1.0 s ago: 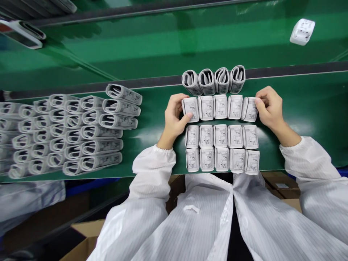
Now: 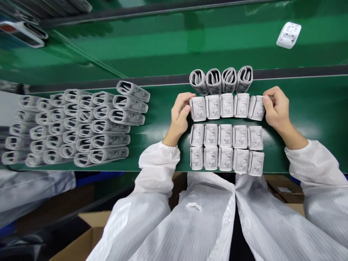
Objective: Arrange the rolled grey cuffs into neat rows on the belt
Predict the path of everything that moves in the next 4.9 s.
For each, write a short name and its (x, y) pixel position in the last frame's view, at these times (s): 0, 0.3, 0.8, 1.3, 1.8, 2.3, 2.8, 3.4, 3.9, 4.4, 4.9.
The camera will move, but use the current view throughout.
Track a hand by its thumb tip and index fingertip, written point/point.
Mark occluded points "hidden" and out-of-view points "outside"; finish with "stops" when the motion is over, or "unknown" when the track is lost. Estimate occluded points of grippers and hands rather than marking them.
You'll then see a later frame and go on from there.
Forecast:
row of five rolled grey cuffs: (227, 106) (227, 106) (227, 106) (226, 107) (225, 106) (225, 105) (224, 96) stops
row of three rolled grey cuffs: (225, 135) (225, 135) (225, 135) (225, 135) (225, 135) (225, 135) (225, 135) (227, 129) (225, 120) stops
rolled grey cuff: (211, 135) (211, 135) (211, 135) (211, 135) (211, 135) (211, 135) (211, 135) (213, 131) (211, 121) stops
rolled grey cuff: (240, 136) (240, 136) (240, 136) (240, 136) (240, 136) (240, 136) (240, 136) (242, 129) (240, 121) stops
left hand: (188, 109)/(194, 97) (189, 110)/(195, 97) (197, 111)/(195, 100) (196, 110)/(194, 101) (190, 109)/(188, 101) (189, 108)/(187, 101) (193, 113)/(185, 104) (200, 122)/(196, 124) (189, 112)/(193, 116) (189, 116)/(193, 118) (189, 116)/(191, 118)
right hand: (265, 97)/(263, 101) (264, 96)/(263, 101) (264, 98)/(262, 101) (265, 99)/(262, 101) (266, 98)/(263, 100) (265, 98)/(261, 100) (261, 103)/(265, 99) (255, 114)/(262, 119) (260, 108)/(266, 116) stops

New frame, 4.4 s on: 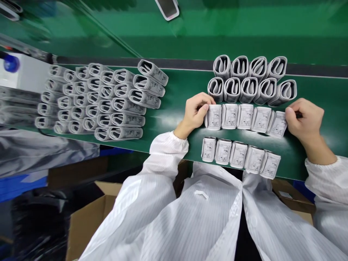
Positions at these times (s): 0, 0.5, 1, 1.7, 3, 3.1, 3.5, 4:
row of three rolled grey cuffs: (245, 117) (245, 116) (245, 117) (245, 118) (253, 125) (249, 130) (253, 127) (258, 125)
rolled grey cuff: (229, 116) (229, 116) (229, 117) (229, 117) (238, 126) (230, 132) (157, 116) (137, 113)
rolled grey cuff: (262, 120) (261, 119) (261, 120) (261, 121) (273, 124) hidden hidden hidden
left hand: (209, 106)/(209, 109) (209, 106)/(208, 109) (211, 107)/(207, 110) (214, 109)/(207, 111) (224, 130)/(212, 102) (230, 142)/(224, 111) (172, 113)/(159, 103) (155, 105)/(143, 95)
right hand: (285, 110)/(290, 118) (286, 109)/(290, 117) (287, 110)/(289, 118) (288, 109)/(290, 119) (236, 132)/(245, 109) (229, 139)/(237, 116) unknown

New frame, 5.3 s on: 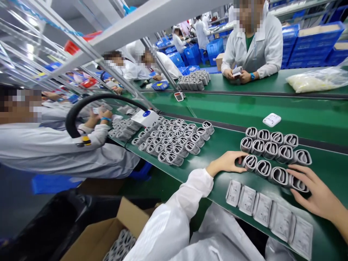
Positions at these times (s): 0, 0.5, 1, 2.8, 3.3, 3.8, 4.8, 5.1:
row of three rolled grey cuffs: (271, 172) (267, 169) (263, 168) (261, 169) (258, 166) (263, 169) (258, 169) (258, 169)
rolled grey cuff: (279, 176) (275, 172) (273, 173) hidden hidden (272, 172) (270, 174) (269, 173)
left hand: (247, 173)/(251, 157) (248, 171)/(249, 152) (244, 169)/(245, 151) (251, 171)/(253, 157) (256, 176)/(258, 159) (251, 176)/(253, 157) (240, 157)/(244, 156) (239, 156)/(242, 156)

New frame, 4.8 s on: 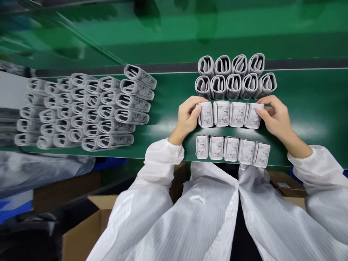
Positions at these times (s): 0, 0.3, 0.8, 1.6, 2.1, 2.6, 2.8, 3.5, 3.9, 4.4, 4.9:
row of three rolled grey cuffs: (226, 114) (225, 114) (225, 113) (224, 113) (224, 113) (224, 113) (224, 113) (224, 116) (225, 113) (217, 113) (214, 117)
rolled grey cuff: (238, 115) (237, 114) (236, 115) (237, 115) (237, 114) (236, 114) (237, 114) (238, 116) (236, 114) (248, 120) (136, 137)
left hand: (200, 106)/(207, 104) (198, 105)/(205, 104) (203, 103)/(207, 104) (203, 103)/(207, 104) (200, 103)/(206, 104) (200, 103)/(205, 104) (200, 103)/(205, 104) (195, 106)/(204, 106) (222, 130)/(222, 104) (229, 133)/(230, 101) (146, 136)/(130, 131)
right hand: (256, 108)/(257, 108) (257, 108)/(258, 107) (258, 107)/(258, 108) (257, 107)/(257, 108) (259, 107)/(258, 107) (258, 107)/(257, 106) (259, 107)/(257, 107) (258, 107)/(256, 108) (238, 127)/(239, 105) (248, 131)/(252, 98) (248, 122)/(255, 106)

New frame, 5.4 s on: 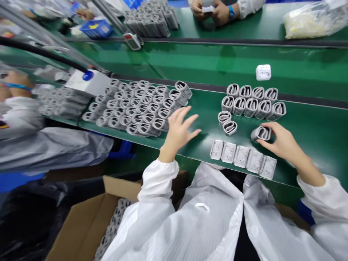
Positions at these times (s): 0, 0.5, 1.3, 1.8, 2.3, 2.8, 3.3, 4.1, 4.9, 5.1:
row of three rolled grey cuffs: (231, 128) (244, 125) (245, 130) (244, 130) (247, 125) (247, 123) stops
row of five rolled grey cuffs: (241, 157) (241, 157) (241, 157) (241, 157) (241, 157) (243, 154) (246, 144) stops
left hand: (199, 129)/(196, 116) (244, 133)/(246, 118) (234, 121)/(237, 120) (233, 120)/(236, 120) (231, 124)/(232, 117) (220, 159)/(221, 138) (223, 153)/(223, 129) (223, 155)/(222, 132) stops
right hand: (259, 139)/(260, 125) (253, 135)/(252, 122) (266, 123)/(258, 126) (266, 123)/(263, 127) (266, 132)/(268, 128) (265, 177)/(268, 153) (267, 160)/(272, 141) stops

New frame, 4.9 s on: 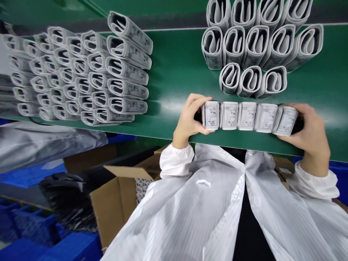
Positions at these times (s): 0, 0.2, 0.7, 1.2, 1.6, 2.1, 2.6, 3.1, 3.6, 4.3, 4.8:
row of five rolled grey cuffs: (247, 116) (246, 116) (246, 116) (245, 116) (244, 117) (244, 117) (244, 117) (243, 119) (242, 120) (242, 119) (236, 110)
left hand: (216, 135)/(211, 98) (217, 135)/(211, 99) (217, 131)/(210, 99) (216, 128)/(209, 100) (215, 123)/(208, 101) (216, 131)/(208, 100) (217, 130)/(208, 101) (217, 131)/(209, 101) (216, 130)/(210, 100) (215, 134)/(210, 101) (219, 125)/(213, 123)
right hand: (273, 131)/(284, 107) (272, 131)/(283, 108) (272, 130)/(281, 108) (271, 132)/(282, 108) (269, 134)/(282, 108) (270, 134)/(281, 110) (270, 135)/(283, 110) (268, 144)/(279, 111) (271, 151)/(278, 111) (266, 144)/(277, 111) (281, 91)/(291, 36)

